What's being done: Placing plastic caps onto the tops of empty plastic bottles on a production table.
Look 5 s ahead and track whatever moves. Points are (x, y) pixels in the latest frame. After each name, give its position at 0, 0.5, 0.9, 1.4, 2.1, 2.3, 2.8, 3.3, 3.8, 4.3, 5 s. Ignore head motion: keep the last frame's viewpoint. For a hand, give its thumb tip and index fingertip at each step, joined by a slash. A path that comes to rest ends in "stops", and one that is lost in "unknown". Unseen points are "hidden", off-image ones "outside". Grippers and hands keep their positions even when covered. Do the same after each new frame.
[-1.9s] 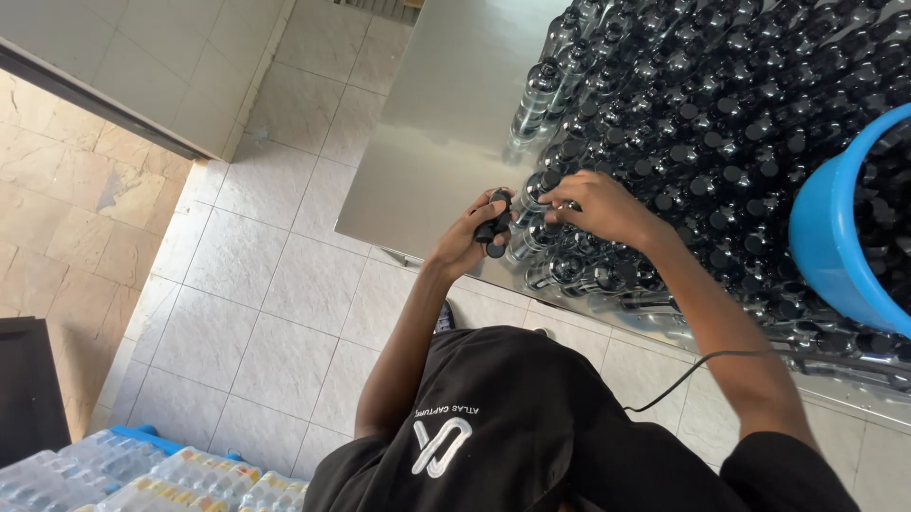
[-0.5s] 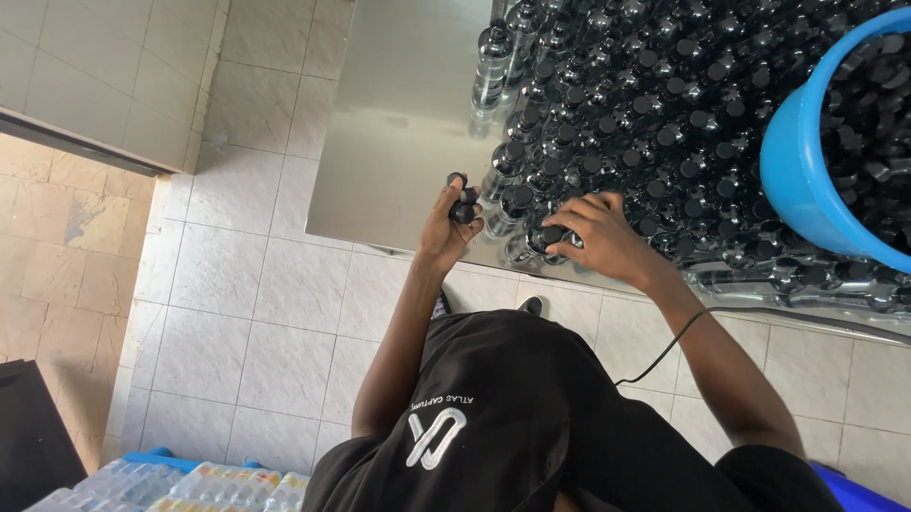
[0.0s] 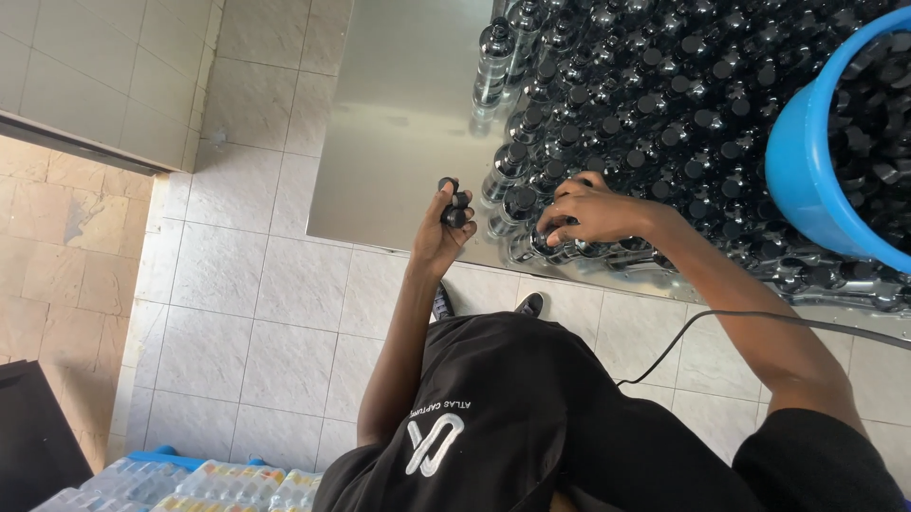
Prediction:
handful of black caps: (454, 205) (460, 201) (460, 206) (554, 202) (614, 250) (589, 227) (538, 190) (511, 171) (511, 163) (524, 154) (537, 143)
black bottle cap: (552, 230) (547, 233) (548, 229) (627, 238) hidden hidden hidden hidden hidden hidden hidden
black bottle cap: hidden hidden hidden hidden hidden (602, 196) (566, 158) (611, 70) (615, 74) (608, 72) hidden
left hand: (449, 186)/(457, 182) (458, 184)/(465, 180) (456, 187)/(462, 182) (561, 178)/(565, 165) (627, 227)/(637, 224) (602, 202)/(614, 204) (545, 161)/(559, 161) (511, 144)/(518, 144) (503, 143)/(508, 146) (523, 128)/(525, 135) (539, 121)/(544, 120)
right hand: (550, 242)/(550, 231) (546, 240)/(546, 232) (545, 239)/(541, 226) (697, 233)/(686, 213) (644, 232)/(627, 203) (614, 211)/(601, 186) (567, 175)/(569, 148) (602, 81)/(609, 59) (607, 82)/(605, 63) (599, 75)/(594, 78) (585, 109)/(577, 95)

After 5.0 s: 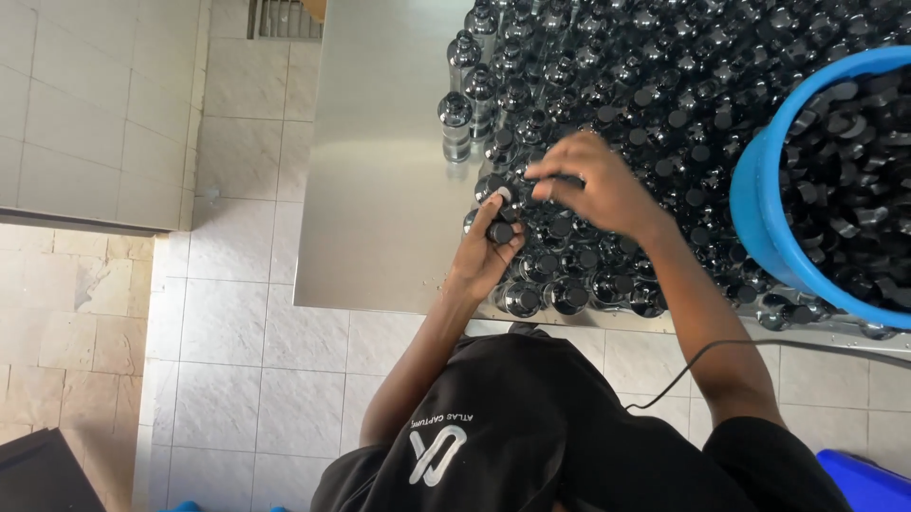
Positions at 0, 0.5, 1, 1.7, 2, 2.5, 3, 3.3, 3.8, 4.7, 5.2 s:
handful of black caps: (501, 218) (488, 233) (460, 244) (471, 236) (458, 244) (420, 267) (435, 251) (444, 252) (460, 264) (462, 259) (469, 245)
clear plastic bottle: (454, 124) (454, 124) (454, 124) (454, 124) (454, 124) (458, 145) (469, 137) (477, 132) stops
black bottle cap: hidden (519, 199) (545, 109) (534, 114) hidden hidden hidden hidden hidden hidden hidden
black bottle cap: hidden hidden hidden hidden hidden hidden hidden (446, 228) (562, 100) (567, 90) hidden
left hand: (499, 199)/(506, 194) (483, 216)/(485, 218) (450, 229)/(452, 232) (462, 219)/(465, 223) (449, 228)/(452, 229) (406, 253)/(414, 254) (425, 236)/(431, 240) (435, 227)/(442, 231) (453, 233)/(464, 228) (455, 230)/(463, 229) (461, 214)/(463, 226)
right hand: (538, 194)/(531, 176) (513, 212)/(508, 192) (530, 133)/(533, 112) (529, 120)/(522, 119) (488, 102)/(482, 98) (455, 141)/(463, 137) (427, 159)/(427, 161) (460, 241)/(436, 227) (556, 115)/(550, 92) (561, 92)/(557, 93) (499, 166)/(510, 169)

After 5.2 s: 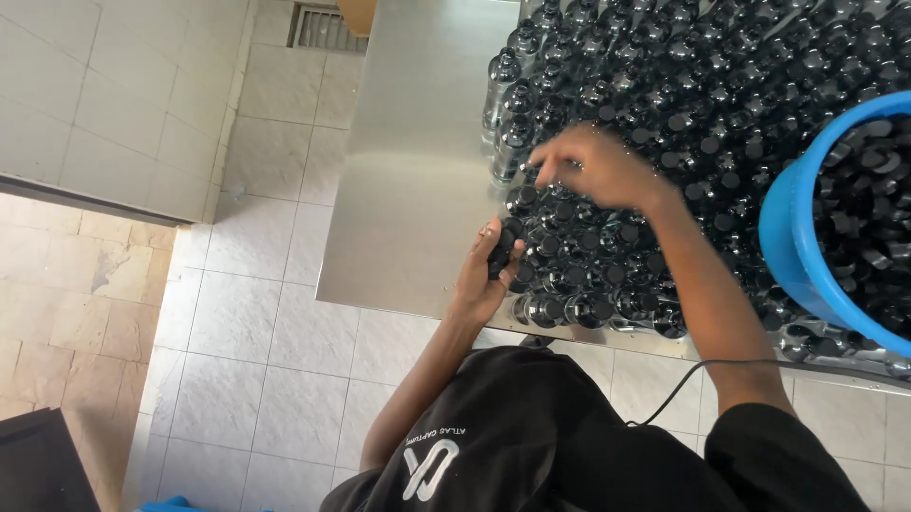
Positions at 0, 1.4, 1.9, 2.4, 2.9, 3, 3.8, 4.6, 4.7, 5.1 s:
blue plastic basin of black caps: (850, 220) (850, 220) (850, 220) (850, 220) (850, 220) (850, 220) (850, 220) (850, 220) outside outside
handful of black caps: (500, 252) (468, 267) (473, 260) (488, 260) (457, 288) (452, 290) (457, 294) (433, 307) (442, 318) (430, 370)
black bottle cap: hidden hidden hidden (508, 241) (562, 100) (562, 100) (557, 98) hidden hidden hidden
left hand: (495, 221)/(495, 233) (468, 244)/(477, 229) (471, 234)/(483, 234) (509, 250)/(504, 221) (456, 251)/(453, 273) (452, 254)/(452, 276) (462, 256)/(456, 280) (435, 281)/(436, 283) (439, 293)/(441, 295) (423, 343)/(426, 347)
right hand: (537, 176)/(546, 181) (514, 125)/(510, 124) (513, 123)/(516, 117) (518, 255)/(500, 239) (554, 113)/(554, 91) (553, 114)/(553, 91) (547, 97)/(544, 98) outside outside outside/(895, 303)

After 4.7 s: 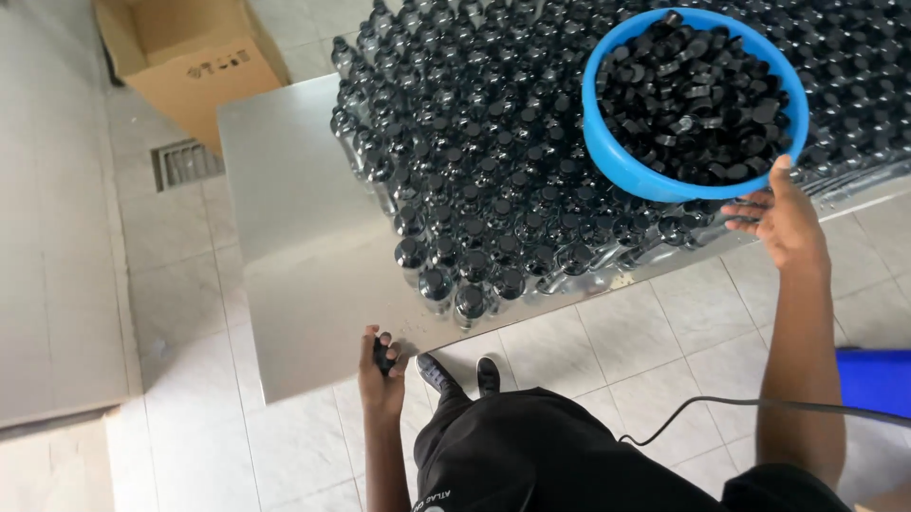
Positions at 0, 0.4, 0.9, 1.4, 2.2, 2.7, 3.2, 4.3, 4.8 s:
blue plastic basin of black caps: (695, 105) (696, 96) (676, 79) (400, 190) (245, 194) (220, 156) (215, 130) (247, 96) (248, 92)
handful of black caps: (383, 354) (395, 408) (315, 468) outside outside outside outside (258, 55) hidden
left hand: (369, 333)/(373, 334) (377, 385)/(381, 388) (290, 446)/(300, 448) outside outside outside outside (254, 58)/(262, 67) (240, 108)/(271, 121)
right hand: (785, 155)/(745, 184) (741, 147)/(707, 165) (727, 150)/(721, 152) (397, 296)/(409, 251) (204, 245)/(223, 242) (159, 184)/(194, 190) (147, 142)/(185, 157) (194, 86)/(215, 111) (198, 92)/(216, 112)

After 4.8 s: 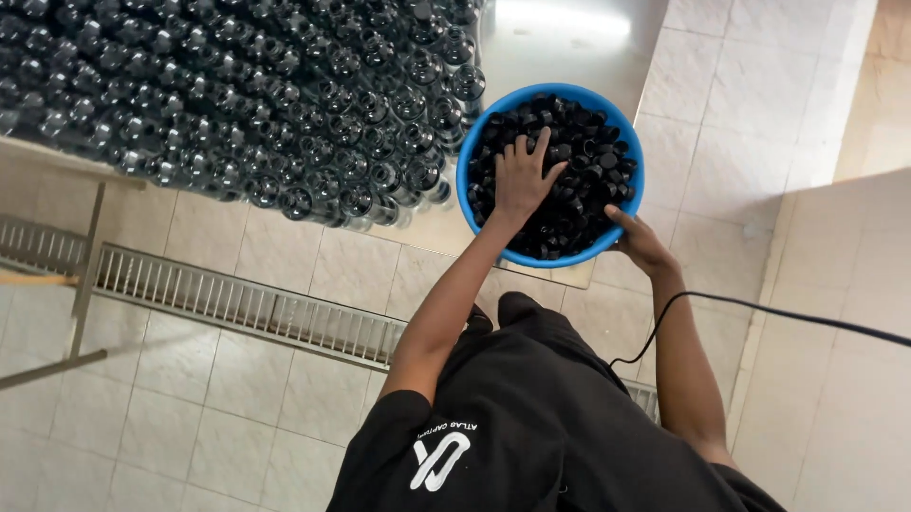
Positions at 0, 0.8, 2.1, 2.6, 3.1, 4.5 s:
blue plastic basin of black caps: (549, 175) (545, 170) (513, 177) stops
handful of black caps: hidden (528, 132) (454, 183) (454, 186) (469, 194) (447, 261)
left hand: (568, 163)/(543, 128) (545, 127)/(543, 111) (453, 147)/(478, 146) (455, 149)/(481, 150) (474, 152)/(497, 155) (467, 232)/(477, 237)
right hand: (606, 202)/(596, 199) (599, 200)/(593, 202) (623, 345)/(632, 329) (461, 357)/(462, 347) (462, 345)/(459, 339) (531, 354)/(534, 345)

